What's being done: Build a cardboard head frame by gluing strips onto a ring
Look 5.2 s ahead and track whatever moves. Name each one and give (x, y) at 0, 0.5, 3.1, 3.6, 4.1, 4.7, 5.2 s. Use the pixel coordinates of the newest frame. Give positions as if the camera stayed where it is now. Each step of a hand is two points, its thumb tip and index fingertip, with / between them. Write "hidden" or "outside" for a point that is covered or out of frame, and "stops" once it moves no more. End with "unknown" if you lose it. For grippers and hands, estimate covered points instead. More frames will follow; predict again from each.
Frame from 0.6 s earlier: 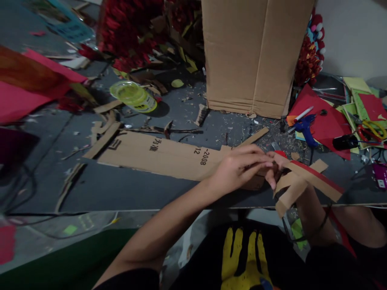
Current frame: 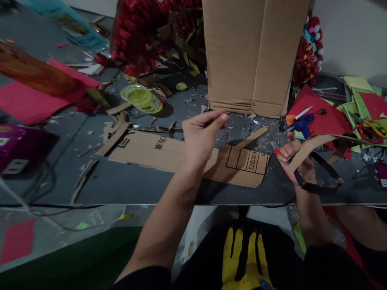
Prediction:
cardboard ring frame with strips: (320, 160) hidden hidden (243, 139) (236, 132) (213, 132) (218, 135)
red and yellow scissors: (374, 130) (374, 130) (363, 130) hidden hidden (258, 165) (258, 164)
red utility knife: (278, 152) hidden (287, 164) stops
left hand: (226, 113)/(222, 108) (235, 124)/(232, 122) unknown

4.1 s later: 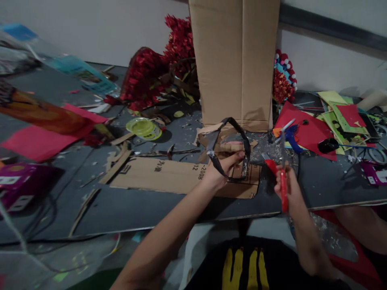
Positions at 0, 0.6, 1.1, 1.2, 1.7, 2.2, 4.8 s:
cardboard ring frame with strips: (226, 148) (206, 151) (211, 153) (209, 151) (201, 163) (192, 176) hidden
red and yellow scissors: hidden (248, 175) (247, 174) (248, 173) (246, 184) (246, 191) (241, 186)
left hand: (246, 153)/(240, 146) (232, 145)/(225, 142) (234, 147)/(225, 145) (234, 147)/(226, 144) (221, 144)/(213, 146) (211, 147)/(207, 149) unknown

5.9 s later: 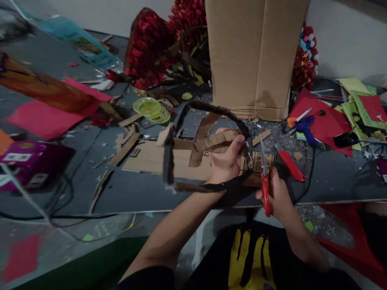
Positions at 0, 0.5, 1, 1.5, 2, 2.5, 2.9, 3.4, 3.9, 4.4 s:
cardboard ring frame with strips: (206, 147) (211, 145) (218, 149) (218, 145) (231, 146) (233, 149) (228, 146) (224, 148) (225, 150) (229, 149)
red and yellow scissors: (265, 172) (263, 171) (265, 170) (268, 170) (274, 170) (275, 167) (278, 169) (269, 172) (270, 169) (275, 167)
left hand: (242, 133)/(230, 137) (254, 139)/(237, 141) (253, 140)/(241, 139) (257, 139)/(239, 141) (260, 143)/(247, 145) (263, 145)/(247, 145) (262, 143)/(246, 146) (259, 143)/(245, 143) (261, 143)/(245, 140) (262, 145)/(247, 146)
right hand: (258, 191)/(261, 177) (256, 190)/(260, 174) (260, 185)/(263, 175) (257, 180)/(268, 180) (262, 181)/(270, 171) (264, 174)/(276, 173) (267, 182)/(271, 170) (260, 186)/(266, 177) (261, 181)/(269, 177) (264, 179)/(274, 172)

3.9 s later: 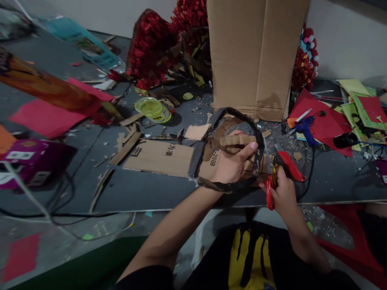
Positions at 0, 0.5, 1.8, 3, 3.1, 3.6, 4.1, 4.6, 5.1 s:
cardboard ring frame with strips: (225, 149) (229, 148) (240, 146) (251, 150) (252, 150) (263, 153) (266, 158) stops
red and yellow scissors: (270, 169) (275, 167) (278, 164) (292, 163) (295, 165) (306, 160) (320, 158) stops
left hand: (261, 142)/(245, 140) (262, 145)/(247, 146) (269, 150)/(254, 151) (275, 158)/(265, 157) (275, 158)/(266, 157) (277, 165)/(268, 162) (276, 170)/(271, 169) (279, 175)/(272, 172) (278, 174)/(271, 173)
right hand: (261, 181)/(268, 177) (264, 179)/(274, 172) (269, 174)/(276, 166) (280, 172)/(287, 167) (282, 172)/(288, 166) (294, 168)/(306, 165) (310, 162)/(324, 160) (312, 161)/(324, 161) (316, 160)/(327, 163)

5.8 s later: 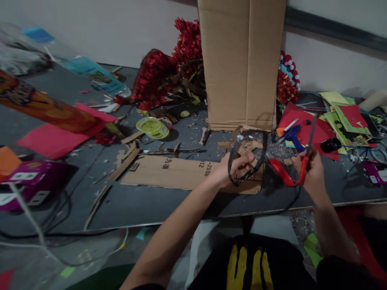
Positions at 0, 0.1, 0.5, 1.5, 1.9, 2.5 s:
cardboard ring frame with strips: (247, 155) (251, 157) (256, 156) (250, 152) stops
red and yellow scissors: (308, 151) (307, 145) (292, 135) (304, 136) (303, 146) (301, 158)
left hand: (255, 157)/(251, 158) (258, 159)/(253, 159) (261, 160)/(255, 161) (247, 146)/(243, 147) (244, 148)/(243, 148) (242, 148)/(243, 144)
right hand: (292, 159)/(301, 158) (280, 156)/(294, 154) (269, 141)/(281, 139) (285, 138)/(293, 139) unknown

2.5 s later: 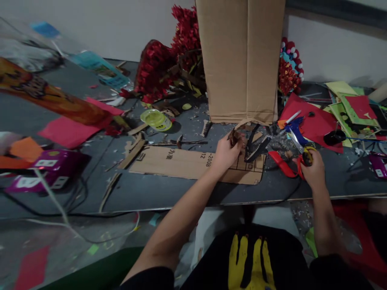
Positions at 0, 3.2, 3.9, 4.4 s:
cardboard ring frame with strips: (251, 141) (260, 138) stops
red and yellow scissors: (302, 151) (341, 116) stops
left hand: (242, 139)/(243, 136) (246, 195)/(253, 202) (242, 118)/(245, 118) (238, 151)/(236, 149)
right hand: (296, 158)/(305, 152) (323, 111)/(330, 106) (285, 125)/(281, 125) (264, 155)/(263, 150)

